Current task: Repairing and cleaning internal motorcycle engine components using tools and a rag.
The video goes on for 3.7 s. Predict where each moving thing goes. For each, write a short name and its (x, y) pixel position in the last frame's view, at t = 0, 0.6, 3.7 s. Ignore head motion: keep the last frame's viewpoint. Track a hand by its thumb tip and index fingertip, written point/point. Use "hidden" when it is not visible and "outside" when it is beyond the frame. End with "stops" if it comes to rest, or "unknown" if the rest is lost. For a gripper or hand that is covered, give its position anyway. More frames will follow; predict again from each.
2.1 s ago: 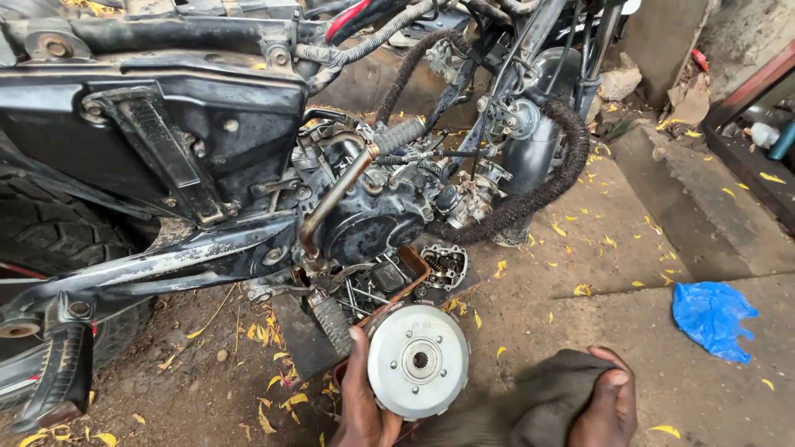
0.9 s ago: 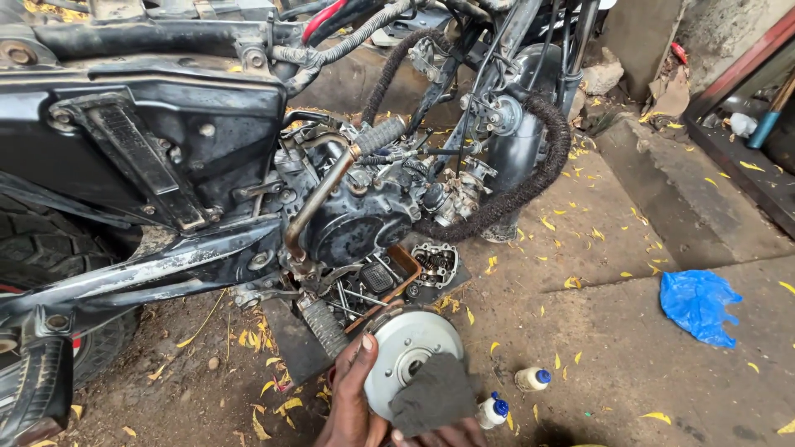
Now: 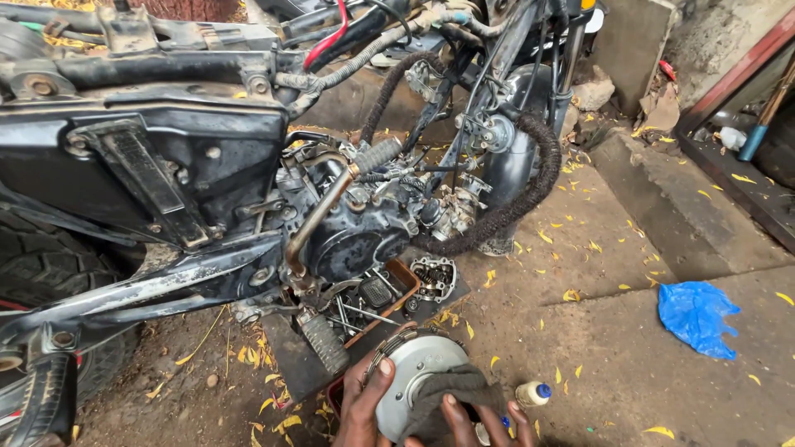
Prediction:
round silver clutch assembly: (420, 384) (413, 383) (415, 365)
left hand: (386, 354)/(410, 331) (393, 364)/(404, 329) (354, 343)/(393, 317)
right hand: (423, 435)/(455, 399) (429, 421)/(446, 416) outside/(407, 433)

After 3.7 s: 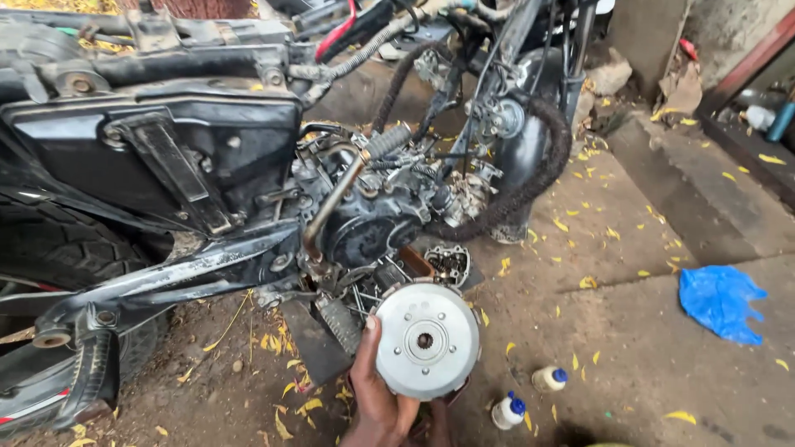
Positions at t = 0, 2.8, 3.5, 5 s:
round silver clutch assembly: (425, 340) (428, 364) (427, 358) (424, 354)
dark gray-brown rag: hidden (473, 394) (430, 379) (476, 396)
left hand: (369, 320)/(405, 297) (364, 322)/(419, 315) (357, 319)/(408, 318) (350, 317)/(412, 308)
right hand: (407, 438)/(423, 413) outside/(476, 439) (426, 423)/(425, 408) outside/(452, 413)

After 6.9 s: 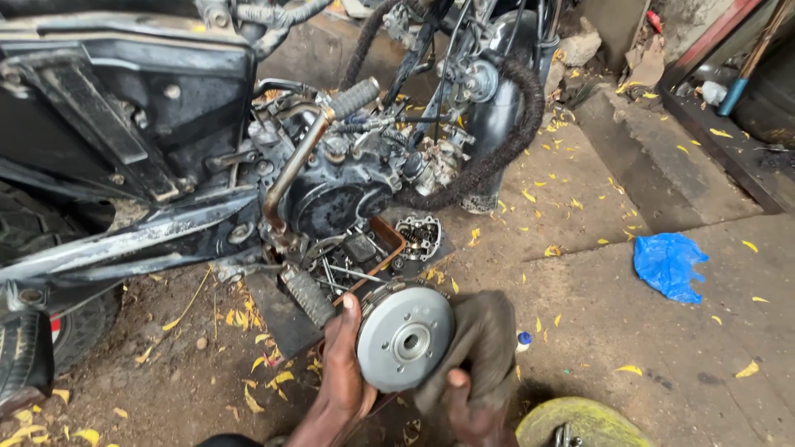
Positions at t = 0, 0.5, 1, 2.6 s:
round silver clutch assembly: (405, 338) (398, 322) (374, 320) (407, 328)
dark gray-brown rag: (478, 348) (444, 366) (418, 380) (413, 370)
left hand: (345, 298)/(392, 293) (348, 312)/(382, 307) (300, 303)/(360, 299) (342, 295)/(377, 298)

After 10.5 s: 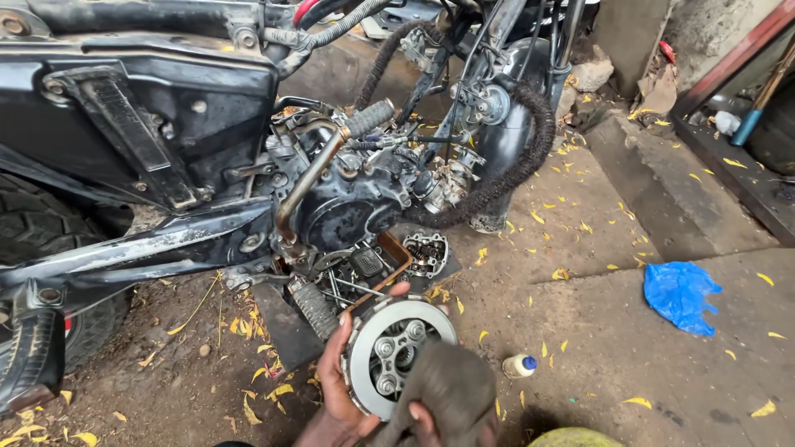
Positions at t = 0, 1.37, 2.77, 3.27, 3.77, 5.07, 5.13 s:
round silver clutch assembly: (397, 356) (406, 369) (412, 369) (400, 363) (392, 358) (416, 369) (416, 368)
dark gray-brown rag: (447, 389) (475, 395) hidden (455, 414) (458, 419) (447, 417) (447, 410)
left hand: (344, 313)/(405, 288) (349, 324)/(415, 296) (360, 323)/(426, 302) (343, 316)/(410, 289) (328, 315)/(395, 282) (382, 341)/(428, 309) (383, 342)/(427, 309)
right hand: outside/(421, 424) (451, 392)/(457, 378) unknown

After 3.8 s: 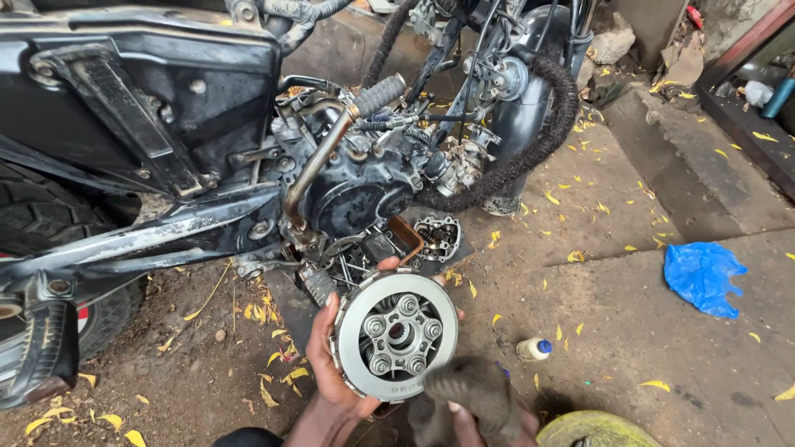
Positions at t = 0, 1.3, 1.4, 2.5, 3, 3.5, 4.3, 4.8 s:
round silver clutch assembly: (397, 335) (422, 346) (422, 345) (387, 341) (405, 341) (425, 360) (441, 361) (382, 365)
dark gray-brown rag: (465, 395) (454, 393) (454, 386) hidden hidden hidden (464, 390) (446, 393)
left hand: (332, 292)/(400, 259) (388, 319)/(434, 286) (389, 319)/(434, 286) (314, 286)/(392, 256) (337, 297)/(410, 269) (394, 344)/(450, 304) (416, 339)/(451, 310) (386, 337)/(399, 312)
right hand: (464, 393)/(453, 374) (445, 403)/(455, 370) (443, 397)/(455, 371) unknown

